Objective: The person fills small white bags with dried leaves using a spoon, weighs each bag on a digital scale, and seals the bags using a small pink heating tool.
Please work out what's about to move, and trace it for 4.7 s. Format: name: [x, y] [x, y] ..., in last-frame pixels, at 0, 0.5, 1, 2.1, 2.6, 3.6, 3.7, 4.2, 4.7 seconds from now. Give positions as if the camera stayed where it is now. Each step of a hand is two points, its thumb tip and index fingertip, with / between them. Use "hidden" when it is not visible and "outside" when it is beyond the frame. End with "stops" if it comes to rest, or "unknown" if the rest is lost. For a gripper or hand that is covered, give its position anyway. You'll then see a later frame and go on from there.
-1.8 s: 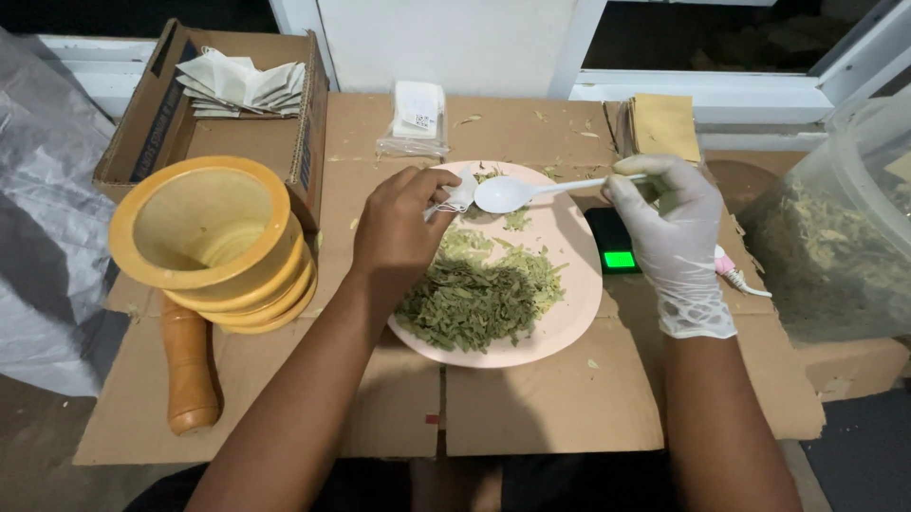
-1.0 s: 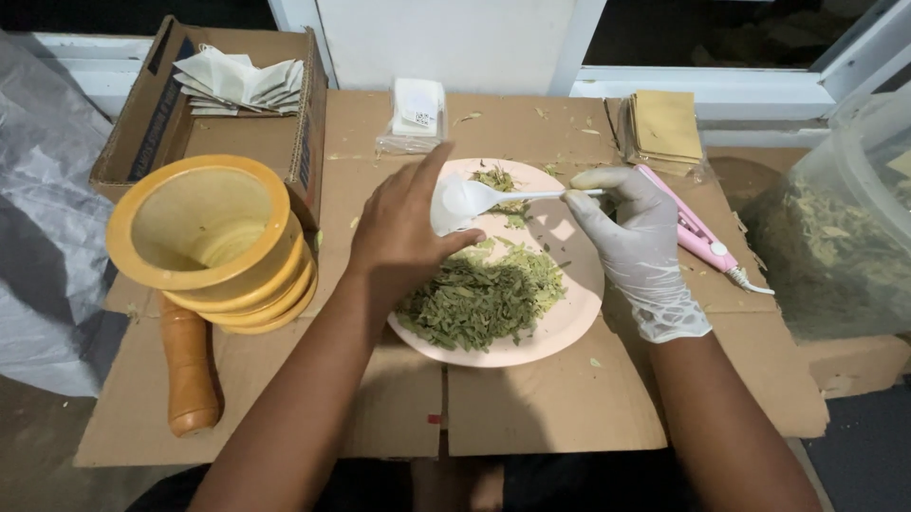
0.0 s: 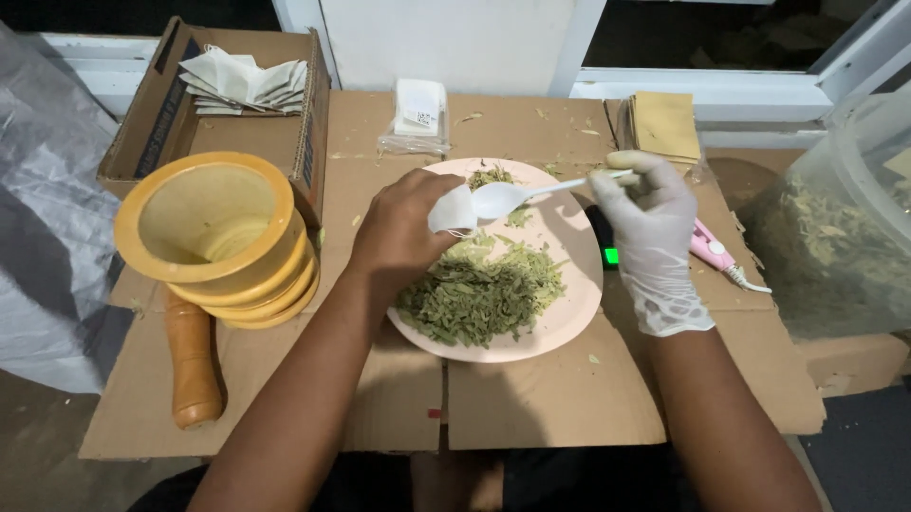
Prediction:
white plastic spoon: [544, 189] [547, 197] [539, 198] [511, 230] [522, 215] [555, 191] [554, 194] [533, 200] [541, 183]
small white tea bag: [453, 210] [442, 197] [433, 194] [434, 197] [434, 195] [463, 211] [468, 213] [479, 210] [473, 198]
left hand: [455, 235]/[460, 181] [460, 221]/[441, 169] [450, 213]/[434, 165] [447, 214]/[436, 167] [446, 213]/[431, 166] [472, 238]/[469, 180] [474, 239]/[471, 179] [488, 238]/[483, 155] [451, 193]/[449, 144]
right hand: [593, 171]/[615, 153] [585, 175]/[593, 161] [583, 175]/[586, 160] [536, 205]/[541, 198] [562, 187]/[565, 184] [610, 171]/[614, 161] [604, 175]/[609, 164] [561, 199]/[568, 186] [585, 183]/[591, 169]

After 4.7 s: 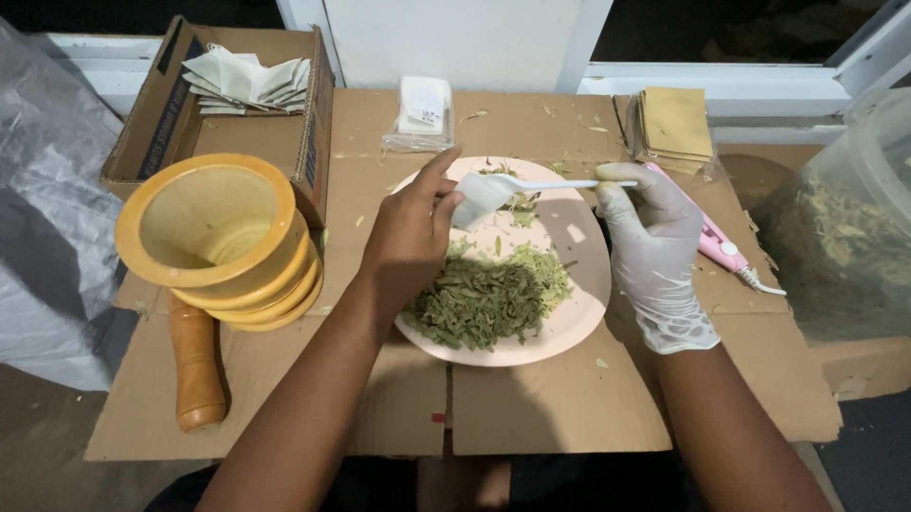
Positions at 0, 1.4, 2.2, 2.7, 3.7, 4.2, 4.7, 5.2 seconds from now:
white plastic spoon: [548, 183] [524, 198] hidden hidden [505, 207] stops
small white tea bag: [478, 199] [473, 184] [545, 177] [606, 157] [642, 207] [648, 225] [637, 217] [637, 217]
left hand: [457, 194]/[455, 144] [452, 183]/[433, 132] [537, 204]/[531, 202] [587, 181]/[581, 170] [638, 221]/[639, 222] [650, 221]/[648, 205] [632, 217]/[623, 197] [627, 223]/[618, 202]
right hand: [594, 183]/[600, 169] [548, 208]/[555, 186] [559, 210]/[562, 190] [621, 180]/[621, 157] [662, 212]/[664, 204] [654, 202]/[659, 195] [648, 204]/[650, 196] [650, 203]/[651, 194]

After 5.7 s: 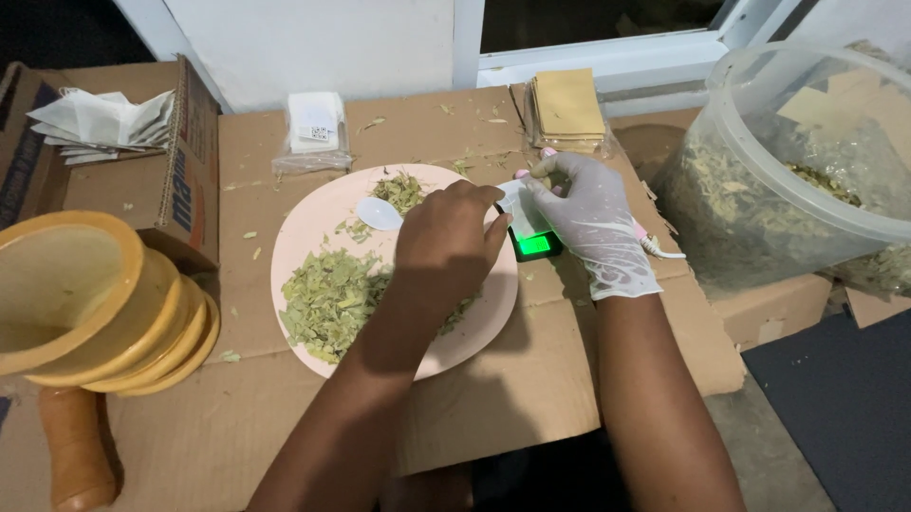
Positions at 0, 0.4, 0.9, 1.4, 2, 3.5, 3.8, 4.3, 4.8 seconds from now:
small white tea bag: [521, 208] [521, 208] [521, 208] [521, 208] [494, 173] [359, 222] [364, 220] [367, 203] [499, 204]
left hand: [503, 220]/[496, 198] [502, 222]/[494, 199] [505, 223]/[499, 200] [510, 223]/[499, 200] [498, 208]/[477, 165] [345, 218]/[347, 211] [347, 217]/[347, 187] [348, 202]/[335, 159] [488, 199]/[485, 174]
right hand: [531, 191]/[533, 181] [524, 191]/[528, 181] [526, 193]/[530, 180] [524, 196]/[529, 181] [495, 176]/[510, 142] [385, 233]/[375, 177] [371, 223]/[376, 178] [378, 211]/[379, 154] [539, 173]/[552, 143]

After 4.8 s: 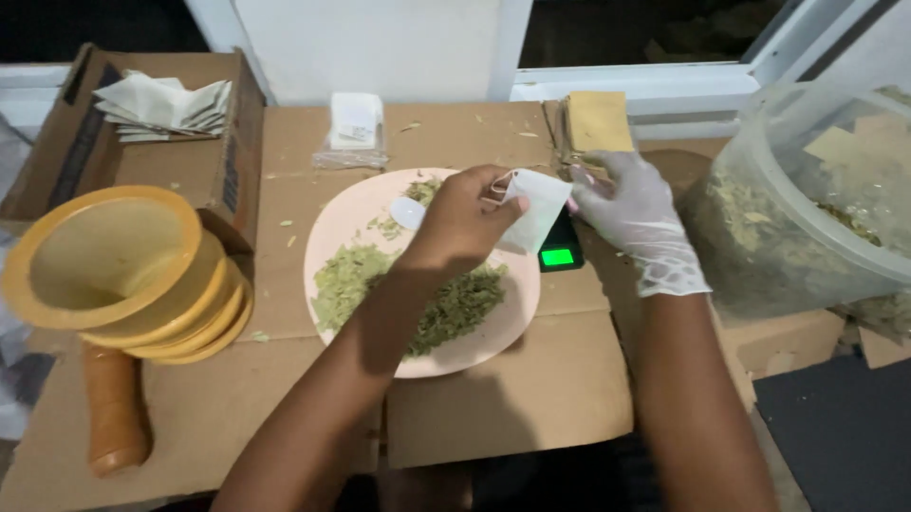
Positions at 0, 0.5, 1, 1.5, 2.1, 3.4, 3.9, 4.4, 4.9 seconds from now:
small white tea bag: [532, 210] [559, 215] [557, 207] [550, 218] stops
small pink heat sealer: [587, 185] [618, 198] [626, 169] [596, 192] [599, 188] [592, 190] [588, 185] stops
left hand: [524, 205]/[521, 181] [540, 208]/[542, 171] [531, 199]/[530, 156] [530, 203]/[547, 159] [523, 201]/[545, 164] [535, 202]/[542, 168] [536, 202]/[538, 167] [542, 197]/[544, 158] [536, 198]/[538, 158]
right hand: [571, 185]/[585, 159] [578, 223]/[601, 194] [581, 202]/[597, 160] [557, 226]/[566, 189] [561, 220]/[568, 187] [563, 213]/[562, 189] [569, 206]/[563, 184] [568, 205]/[563, 184] [574, 198]/[566, 179]

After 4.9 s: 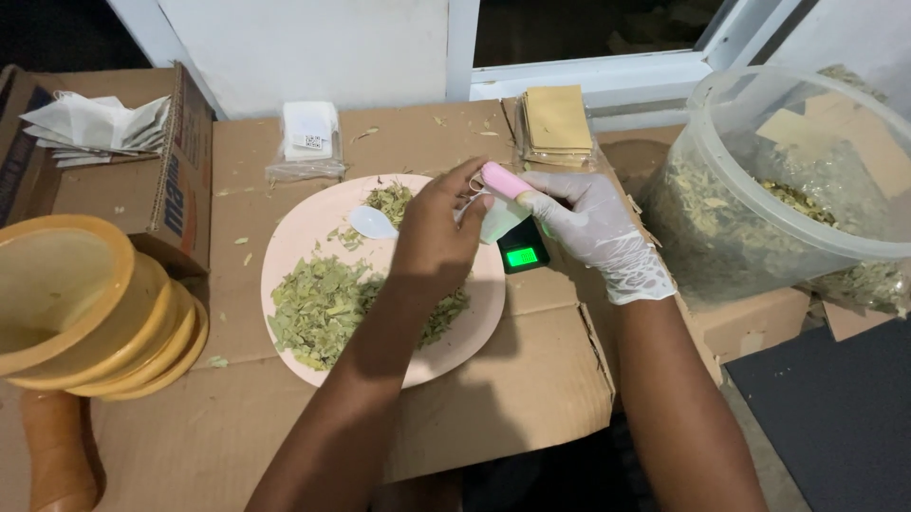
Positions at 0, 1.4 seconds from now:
left hand: [485, 200]/[484, 159] [484, 203]/[476, 176]

